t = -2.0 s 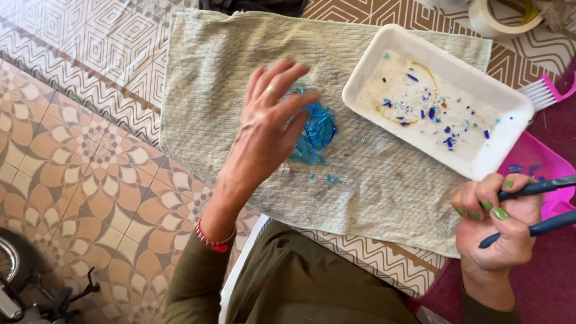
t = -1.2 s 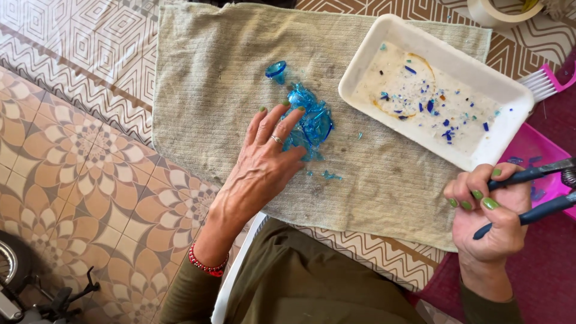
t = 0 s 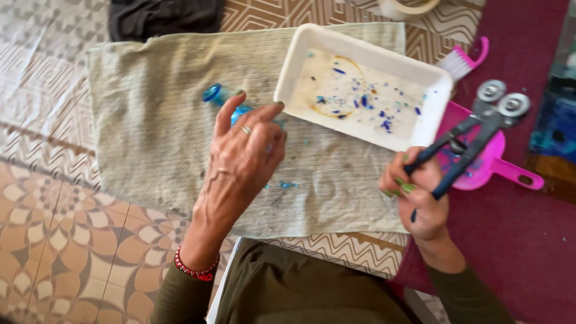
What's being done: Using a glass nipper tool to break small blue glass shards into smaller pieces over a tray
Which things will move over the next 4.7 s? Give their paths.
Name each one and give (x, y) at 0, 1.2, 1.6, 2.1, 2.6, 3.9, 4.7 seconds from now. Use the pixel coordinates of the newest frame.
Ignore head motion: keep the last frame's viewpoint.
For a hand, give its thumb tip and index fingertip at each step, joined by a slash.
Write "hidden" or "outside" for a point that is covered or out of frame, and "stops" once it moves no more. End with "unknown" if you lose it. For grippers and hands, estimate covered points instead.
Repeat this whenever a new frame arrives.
wheeled glass nipper with dark blue handles: (470, 137) (372, 152) (373, 151) (370, 151) (367, 151) (374, 143) (362, 124)
left hand: (279, 129)/(273, 141) (359, 127)/(366, 101) (361, 122)/(370, 94) (361, 127)/(372, 89) (352, 129)/(363, 92) (355, 76)/(381, 92) (344, 60)/(366, 74)
right hand: (404, 187)/(410, 168) (364, 211)/(352, 191) (369, 213)/(351, 185) (368, 215)/(351, 186) (373, 213)/(355, 195) (357, 193)/(355, 195) (352, 161)/(357, 175)

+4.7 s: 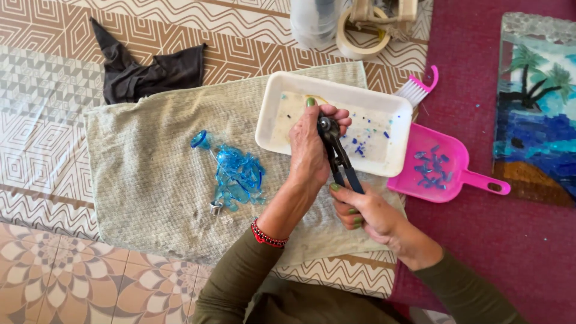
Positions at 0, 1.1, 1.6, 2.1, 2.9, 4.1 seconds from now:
wheeled glass nipper with dark blue handles: (337, 153) (375, 139) (352, 152) (356, 150) (346, 159) (346, 157)
left hand: (311, 100)/(333, 109) (330, 115)/(333, 89) (322, 107)/(327, 91) (329, 116)/(327, 93) (319, 115)/(315, 95) (326, 124)/(324, 103)
right hand: (332, 187)/(339, 200) (368, 190)/(353, 175) (353, 197)/(343, 192) (354, 195)/(345, 190) (345, 202)/(335, 203) (348, 204)/(339, 206)

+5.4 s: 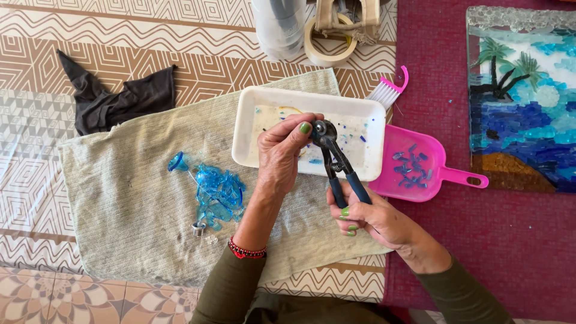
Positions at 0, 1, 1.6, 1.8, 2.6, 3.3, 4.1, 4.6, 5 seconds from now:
wheeled glass nipper with dark blue handles: (334, 159) (327, 167) (324, 169) (324, 170) (351, 151) (382, 140) (348, 150) (339, 157) (338, 157)
small blue glass shard: hidden hidden hidden hidden (305, 142) (326, 127) (318, 125) stops
left hand: (309, 124)/(311, 115) (292, 123)/(320, 108) (291, 124)/(318, 123) (293, 124)/(320, 124) (286, 120)/(322, 107) (329, 139)/(319, 107) (315, 127)/(312, 128) (313, 130)/(308, 134) (313, 130)/(308, 134)
right hand: (341, 212)/(330, 202) (330, 217)/(323, 211) (323, 212)/(322, 212) (321, 213)/(321, 215) (346, 199)/(338, 191) (357, 186)/(356, 172) (343, 198)/(336, 188) (341, 209)/(331, 197) (341, 207)/(333, 198)

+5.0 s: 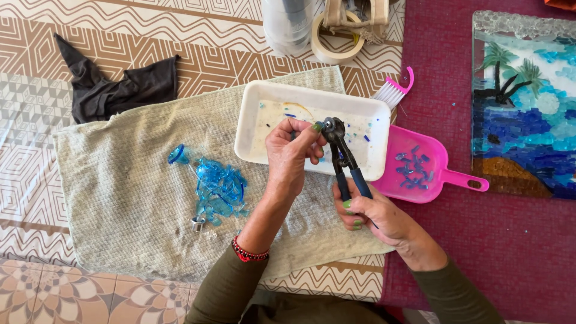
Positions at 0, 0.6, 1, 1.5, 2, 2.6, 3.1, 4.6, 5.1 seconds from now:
wheeled glass nipper with dark blue handles: (342, 156) (343, 160) (343, 161) (343, 161) (342, 162) (341, 164) stops
small blue glass shard: (321, 126) (322, 130) (322, 131) (321, 132) (320, 134) (319, 134) (318, 136) (320, 138) (319, 140)
left hand: (319, 128)/(313, 131) (317, 130)/(313, 132) (317, 133)/(313, 134) (316, 133)/(312, 134) (313, 136)/(309, 135) (313, 137)/(308, 137) (314, 138)/(309, 139) stops
right hand: (344, 206)/(335, 197) (347, 210)/(333, 201) (351, 214)/(331, 200) (349, 211)/(336, 202) (353, 214)/(335, 203) (353, 214)/(336, 203) (354, 216)/(339, 205) (355, 223)/(340, 207) (361, 223)/(344, 207)

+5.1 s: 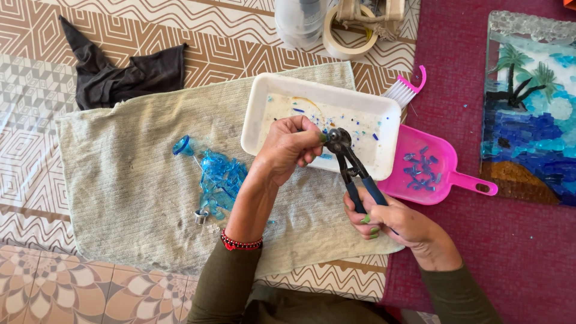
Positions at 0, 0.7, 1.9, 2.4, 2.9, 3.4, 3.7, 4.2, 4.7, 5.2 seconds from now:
wheeled glass nipper with dark blue handles: (350, 166) (351, 166) (350, 167) (358, 161) (366, 154) (369, 151) (368, 151) (364, 155) (357, 159) (356, 158)
small blue glass shard: (327, 137) (326, 139) (326, 140) (333, 132) (321, 121) (324, 121) (324, 123) (329, 123) (335, 124) (337, 125)
left hand: (321, 138)/(315, 138) (320, 143)/(317, 141) (319, 144)/(317, 142) (329, 134)/(326, 135) (319, 118)/(325, 111) (318, 115)/(315, 113) (321, 122)/(319, 122) (325, 125)/(326, 120) (334, 124)/(327, 126) (334, 126)/(327, 126)
right hand: (366, 222)/(350, 206) (370, 222)/(348, 203) (366, 222)/(351, 207) (369, 217)/(356, 202) (371, 212)/(356, 194) (370, 209)/(355, 190) (371, 210)/(355, 191) (369, 212)/(353, 192) (362, 216)/(348, 196) (360, 214)/(347, 200)

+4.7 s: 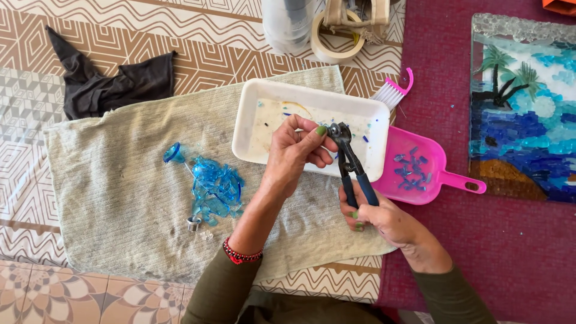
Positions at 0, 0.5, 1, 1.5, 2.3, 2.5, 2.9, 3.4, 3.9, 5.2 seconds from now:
wheeled glass nipper with dark blue handles: (349, 161) (348, 160) (347, 160) (348, 162) (346, 163) (346, 163) (345, 162) (345, 163) (372, 162) (336, 192)
small blue glass shard: (326, 128) (327, 129) (327, 130) (326, 130) (325, 132) (325, 131) (326, 132) (326, 130) (322, 126) (300, 120)
left hand: (324, 128)/(317, 130) (325, 129)/(318, 130) (324, 130)/(319, 131) (323, 131)/(317, 132) (324, 134)/(318, 134) (324, 134)/(318, 135) (324, 134)/(319, 135) (323, 129)/(317, 130) (317, 124)/(317, 122) (301, 126)/(297, 110)
right hand: (355, 218)/(341, 199) (353, 216)/(340, 202) (349, 215)/(340, 201) (354, 216)/(340, 202) (354, 221)/(338, 205) (353, 219)/(338, 205) (346, 216)/(335, 204) (346, 214)/(332, 201) (348, 217)/(342, 195) (352, 255)/(326, 234)

